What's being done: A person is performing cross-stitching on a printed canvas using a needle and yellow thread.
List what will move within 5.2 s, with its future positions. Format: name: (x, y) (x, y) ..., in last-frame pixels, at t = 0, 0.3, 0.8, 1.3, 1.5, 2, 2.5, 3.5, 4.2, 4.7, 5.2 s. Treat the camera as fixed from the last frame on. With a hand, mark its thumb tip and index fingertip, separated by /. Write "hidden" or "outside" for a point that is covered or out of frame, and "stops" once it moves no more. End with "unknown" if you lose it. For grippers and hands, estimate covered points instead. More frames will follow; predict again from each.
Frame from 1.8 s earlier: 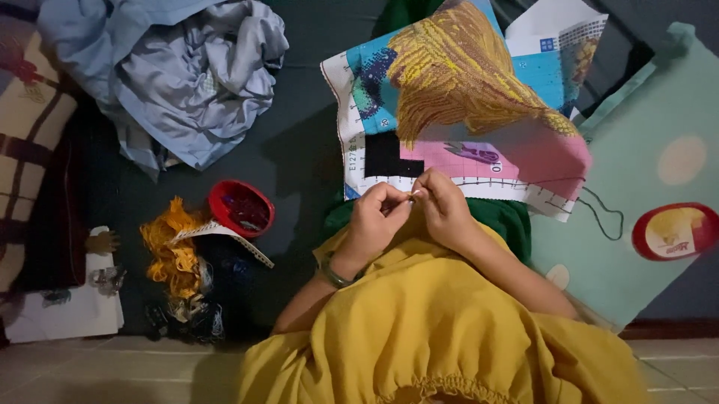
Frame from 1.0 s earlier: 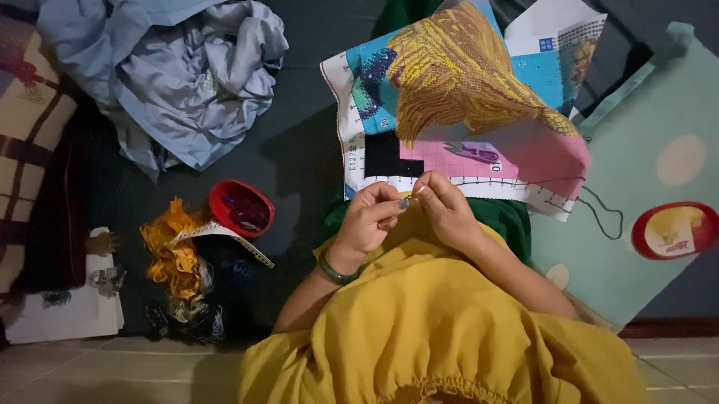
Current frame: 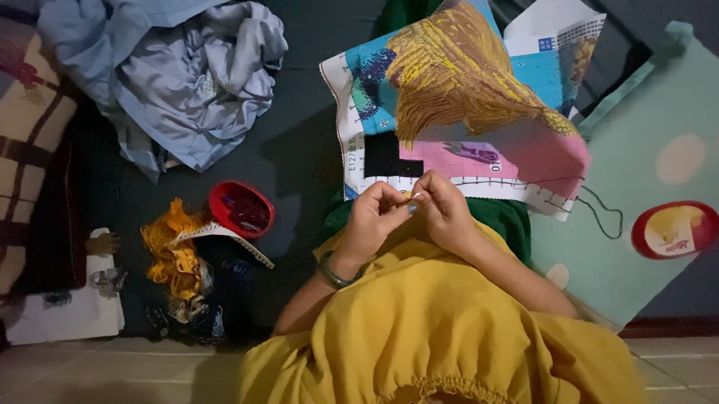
sewing needle: (410, 200) (409, 198) (411, 200) (409, 197) (400, 195) (396, 192) (400, 192) (409, 191) (401, 134) (403, 139) (406, 140)
left hand: (414, 209)/(406, 201) (406, 201)/(411, 193) (409, 208)/(408, 202) (403, 205)/(403, 200) (399, 201)/(399, 199) (393, 197)/(394, 191) (396, 199)/(397, 195) (403, 192)/(408, 195) (391, 130)/(399, 136) (395, 137)/(402, 142) (394, 141)/(401, 147)
right hand: (416, 192)/(415, 200) (416, 192)/(417, 201) (417, 192)/(418, 203) (430, 175)/(424, 180) (418, 188)/(408, 187) (405, 199)/(396, 187) (408, 199)/(403, 196) (420, 187)/(417, 188) (419, 142)/(416, 132) (414, 145)/(412, 134) (414, 146)/(412, 137)

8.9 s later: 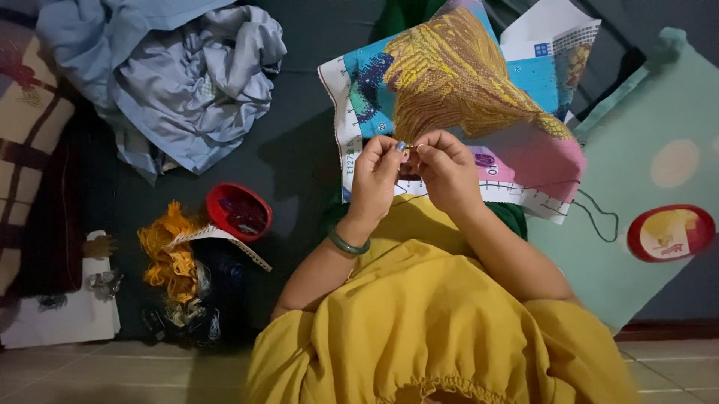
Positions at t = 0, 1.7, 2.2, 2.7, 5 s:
sewing needle: (408, 147) hidden hidden (345, 130) hidden
left hand: (401, 145)/(405, 154) (214, 197)/(217, 189) (63, 166)/(66, 164) (337, 128)/(338, 135) (238, 146)/(234, 150)

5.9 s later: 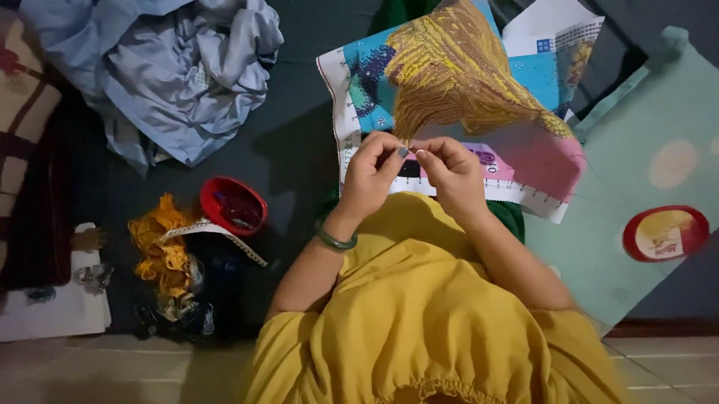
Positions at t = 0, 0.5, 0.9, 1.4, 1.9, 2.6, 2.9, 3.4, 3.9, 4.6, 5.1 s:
black embroidery thread: (579, 160) (581, 161) (581, 164) (580, 164) (579, 164) (579, 164) (579, 164) (451, 171) (451, 182) (414, 248) (421, 290)
sewing needle: (409, 150) (412, 157) (411, 160) (411, 161) (414, 160) (412, 160) (414, 163) (470, 137) (552, 124) hidden hidden
left hand: (402, 150)/(406, 152) (404, 159)/(408, 160) (406, 164)/(409, 166) (405, 163)/(408, 167) (404, 162)/(406, 164) (405, 167)/(408, 167) (408, 169)/(411, 169) (427, 186)/(435, 180) (385, 197)/(389, 192) (194, 198)/(201, 191) (55, 255)/(57, 251)
right hand: (423, 153)/(417, 148) (421, 162)/(418, 156) (419, 165)/(417, 159) (419, 166)/(416, 160) (425, 165)/(421, 159) (423, 163)/(418, 163) (421, 166)/(418, 165) (478, 138)/(473, 138) (556, 140)/(561, 142) unknown

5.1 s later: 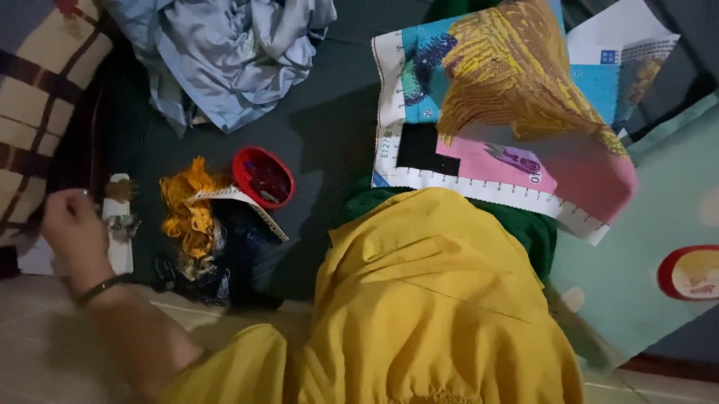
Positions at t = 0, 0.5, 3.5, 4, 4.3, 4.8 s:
black embroidery thread: (433, 292) (461, 299) (523, 185) (592, 235) (582, 218) (580, 223)
left hand: (86, 199)/(88, 195) (230, 187)/(214, 161) (339, 36)/(340, 36) (424, 81)/(416, 74) (436, 69)/(429, 65) (450, 86)/(448, 98)

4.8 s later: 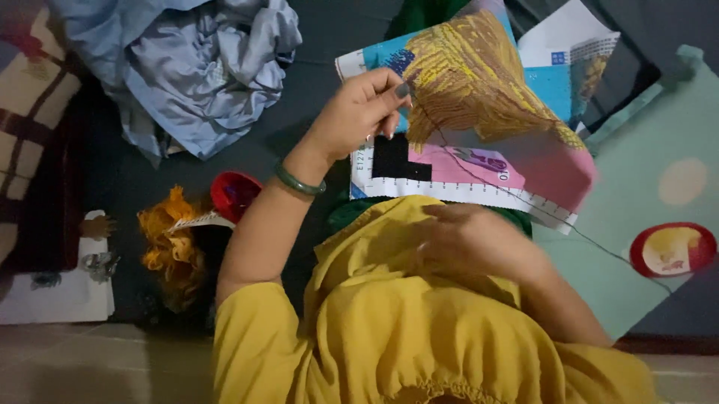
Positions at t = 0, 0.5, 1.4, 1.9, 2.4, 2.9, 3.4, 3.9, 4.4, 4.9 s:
black embroidery thread: (539, 210) (568, 227) (559, 221) (569, 223) stops
sewing needle: (410, 86) (429, 175) (433, 167) (424, 177) (428, 179) (428, 179) (431, 181) (431, 184) (422, 185) (419, 185)
left hand: (404, 94)/(404, 105) (430, 165)/(429, 176) (425, 178)/(428, 187) (418, 168)/(423, 173) (423, 171)/(428, 176) (427, 173)/(432, 178) (431, 177)/(435, 180) (430, 176)/(435, 179) (420, 168)/(427, 171) (417, 167)/(424, 169)
right hand: (433, 257)/(428, 248) (426, 184)/(434, 148) (444, 163)/(442, 169) (435, 179)/(449, 169) (430, 184)/(432, 181) (432, 182)/(432, 179) (433, 183)/(432, 182) (432, 187)/(432, 189) (423, 193)/(423, 193) (421, 195)/(421, 195)

